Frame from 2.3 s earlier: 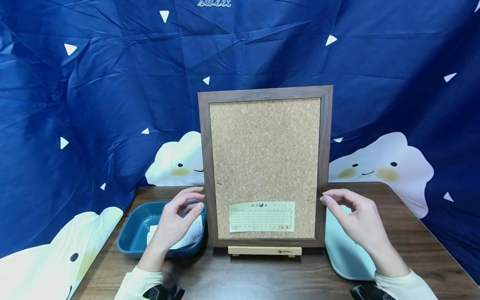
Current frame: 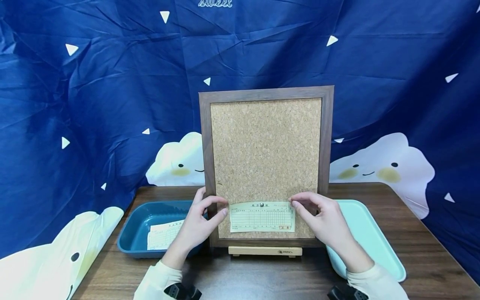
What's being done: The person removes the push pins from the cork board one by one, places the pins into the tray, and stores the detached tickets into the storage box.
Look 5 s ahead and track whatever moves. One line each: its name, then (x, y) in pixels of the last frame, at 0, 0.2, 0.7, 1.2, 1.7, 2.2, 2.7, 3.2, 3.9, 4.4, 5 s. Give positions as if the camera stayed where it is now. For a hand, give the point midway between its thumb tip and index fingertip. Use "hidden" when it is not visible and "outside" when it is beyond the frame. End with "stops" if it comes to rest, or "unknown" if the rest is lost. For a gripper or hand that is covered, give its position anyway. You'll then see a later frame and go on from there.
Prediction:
right hand: (298, 202) (296, 203) (287, 206) (281, 208) (274, 209) (270, 209) stops

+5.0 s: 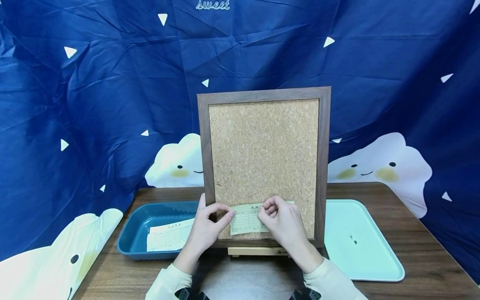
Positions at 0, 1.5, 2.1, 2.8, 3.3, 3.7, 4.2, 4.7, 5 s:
pale green paper ticket: (261, 217) (255, 216) (250, 214) (245, 212) (242, 212) (238, 211) (235, 209) (231, 208) (226, 208)
small dark push pin: hidden hidden hidden (274, 209) (277, 208) (279, 209) (283, 210) (286, 211) (290, 209)
left hand: (240, 212) (234, 209) (228, 208) (222, 207) (219, 207) (215, 207) (212, 205) (208, 204) (203, 203)
right hand: (269, 210) (273, 212) (278, 212) (282, 211) (284, 210) (286, 211) (290, 211) (293, 211) (297, 211)

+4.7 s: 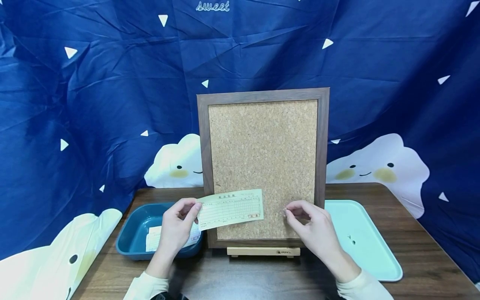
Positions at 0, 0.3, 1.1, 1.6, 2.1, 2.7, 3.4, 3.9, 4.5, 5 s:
pale green paper ticket: (230, 208) (226, 208) (217, 211) (211, 211) (207, 212) (195, 214) (180, 216) (171, 218) (169, 219) (169, 221)
small dark push pin: (285, 211) (289, 209) (298, 208) (304, 208) (311, 207) (321, 209) (335, 212) (341, 216) (346, 219) (347, 223)
left hand: (207, 204) (202, 203) (193, 202) (186, 202) (182, 202) (169, 204) (154, 207) (146, 210) (144, 212) (145, 214)
right hand: (292, 211) (296, 211) (306, 209) (311, 209) (319, 207) (329, 209) (343, 210) (349, 213) (353, 218) (354, 221)

